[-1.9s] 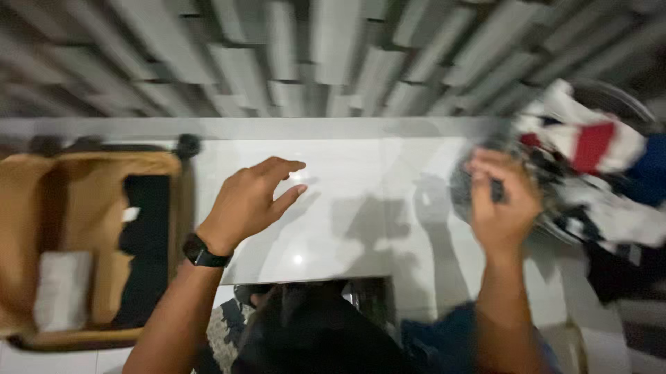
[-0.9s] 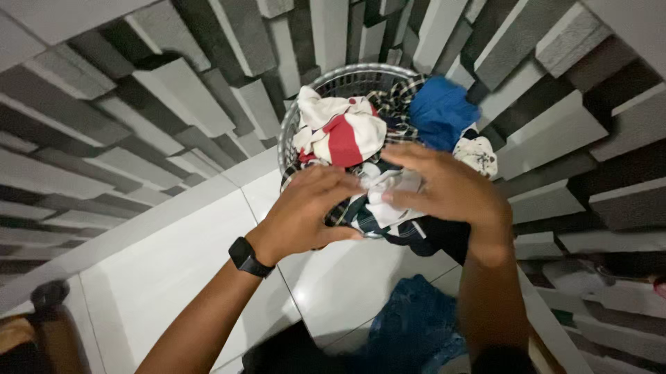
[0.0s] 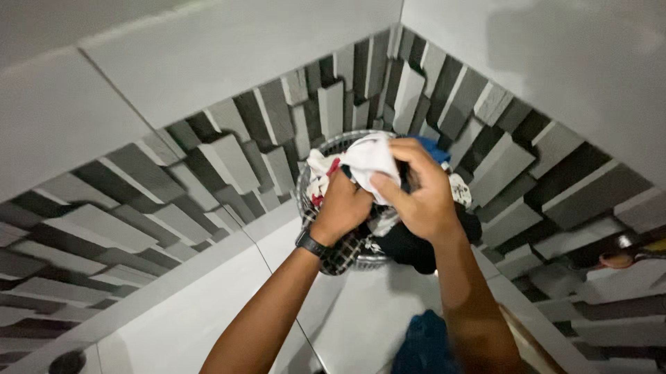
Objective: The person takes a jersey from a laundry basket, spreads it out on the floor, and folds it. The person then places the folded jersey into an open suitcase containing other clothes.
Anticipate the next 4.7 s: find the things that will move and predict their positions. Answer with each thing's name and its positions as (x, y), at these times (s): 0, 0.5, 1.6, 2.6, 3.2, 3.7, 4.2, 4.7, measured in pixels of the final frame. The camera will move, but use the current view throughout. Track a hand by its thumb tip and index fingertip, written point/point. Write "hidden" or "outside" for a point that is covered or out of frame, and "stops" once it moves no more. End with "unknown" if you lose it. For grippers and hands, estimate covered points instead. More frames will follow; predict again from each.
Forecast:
white and dark green jersey: (373, 171) (325, 37) hidden outside outside (125, 335) (94, 314) (47, 356)
left hand: (373, 179)/(380, 163) (303, 36)/(311, 11) unknown
right hand: (376, 178)/(377, 158) (421, 129)/(461, 81) outside outside outside unknown

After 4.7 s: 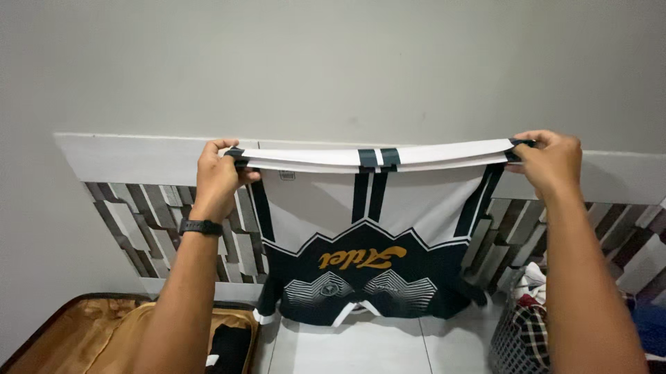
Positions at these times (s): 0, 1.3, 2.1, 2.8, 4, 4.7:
white and dark green jersey: (369, 231) (349, 349) outside outside outside (369, 370)
left hand: (231, 155)/(237, 144) (279, 264)/(281, 263) outside/(342, 368) (373, 352)/(368, 358) (286, 344)/(285, 326) (330, 357)/(320, 336)
right hand: (516, 146)/(513, 141) outside (434, 366)/(443, 348) outside (446, 319)/(452, 315) (397, 354)/(405, 331)

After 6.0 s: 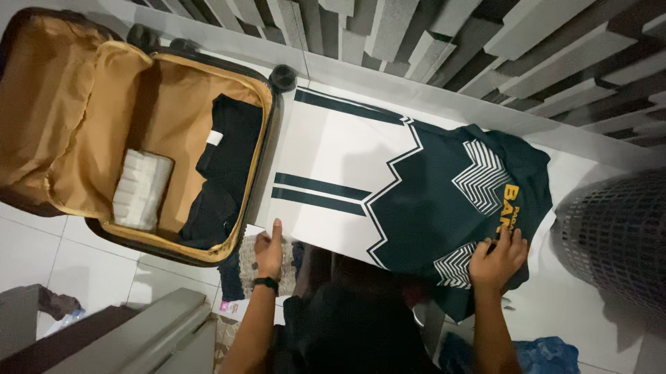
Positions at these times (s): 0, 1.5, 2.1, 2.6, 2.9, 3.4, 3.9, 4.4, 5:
left hand: (278, 223)/(276, 238) (376, 176)/(375, 147) (427, 178)/(429, 141) (418, 172)/(413, 133) (401, 157)/(392, 123) (396, 171)/(401, 140) (362, 145)/(353, 117) (344, 125)/(336, 98) (316, 102)/(320, 92)
right hand: (487, 242)/(507, 227) (511, 160)/(527, 154) (527, 141)/(537, 140) (441, 154)/(464, 137) (462, 167)/(476, 145) (425, 173)/(437, 154) (436, 172)/(458, 151) (444, 168)/(459, 144) (522, 164)/(551, 147)

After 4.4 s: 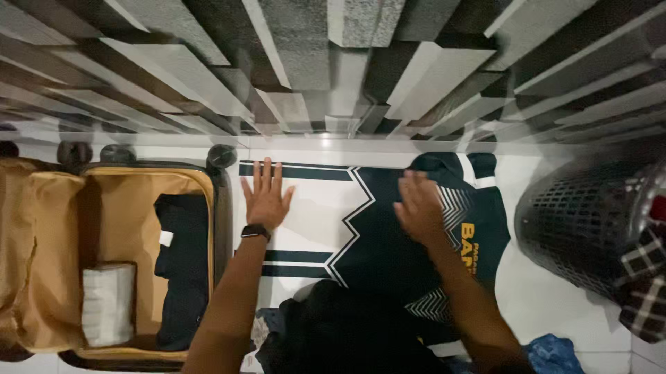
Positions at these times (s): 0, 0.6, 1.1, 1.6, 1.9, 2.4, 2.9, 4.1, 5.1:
white and dark green jersey: (364, 234) (366, 238) (367, 247) (369, 275) (368, 274) (372, 274) (364, 271) (361, 242) (366, 262)
left hand: (292, 186)/(278, 162) (260, 170)/(262, 158) (247, 176)/(249, 172) (247, 263)/(247, 250) (255, 264)/(254, 253) (264, 247)/(261, 238) (262, 218)/(264, 208) (257, 224)/(261, 210) (244, 211)/(240, 208)
right hand: (398, 205)/(405, 180) (472, 179)/(494, 158) (505, 164)/(508, 159) (499, 282)/(504, 276) (488, 284)/(491, 274) (483, 240)/(504, 228) (484, 233)/(486, 219) (479, 241)/(480, 223) (525, 253)/(528, 249)

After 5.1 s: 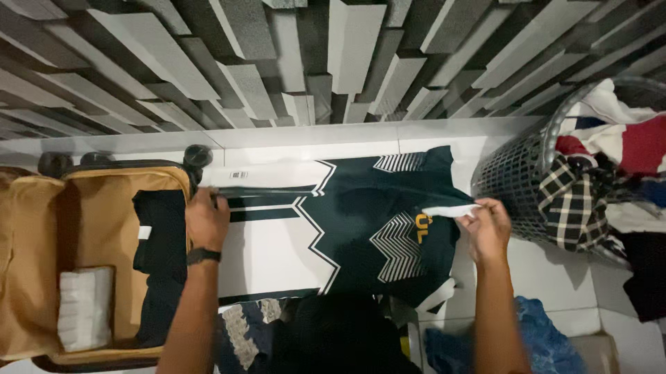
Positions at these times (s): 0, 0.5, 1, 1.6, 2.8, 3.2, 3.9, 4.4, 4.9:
white and dark green jersey: (333, 226) (332, 226) (331, 224) (331, 218) (327, 211) (327, 211) (329, 221) (328, 227) (330, 226)
left hand: (218, 195)/(214, 192) (229, 215)/(221, 204) (245, 225)/(230, 209) (277, 187)/(256, 168) (300, 187)/(282, 166) (252, 188)/(228, 167) (229, 222)/(227, 209) (222, 216)/(224, 210) (220, 217)/(221, 212)
right hand: (476, 208)/(478, 203) (452, 224)/(451, 219) (443, 234)/(441, 224) (449, 149)/(458, 142) (335, 179)/(347, 153) (387, 171)/(396, 151) (438, 233)/(453, 221) (440, 245)/(455, 235) (433, 243)/(444, 241)

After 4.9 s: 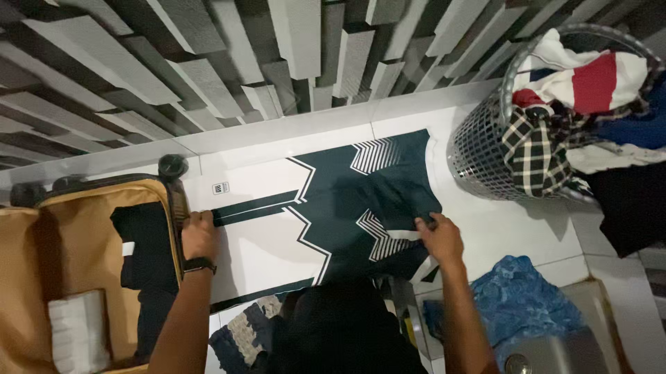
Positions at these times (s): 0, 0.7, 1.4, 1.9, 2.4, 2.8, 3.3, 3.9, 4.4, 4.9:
left hand: (206, 224)/(207, 219) (205, 226)/(204, 216) (256, 212)/(248, 199) (304, 193)/(275, 166) (295, 200)/(256, 174) (356, 229)/(356, 207) (418, 245)/(404, 222) (375, 236)/(372, 222) (367, 244)/(373, 233) (364, 165)/(353, 158)
right hand: (419, 220)/(430, 216) (437, 221)/(439, 206) (377, 200)/(387, 180) (327, 176)/(331, 150) (394, 160)/(407, 138) (409, 221)/(415, 205) (422, 231)/(417, 218) (429, 235)/(421, 226) (427, 246)/(420, 239) (417, 155)/(424, 140)

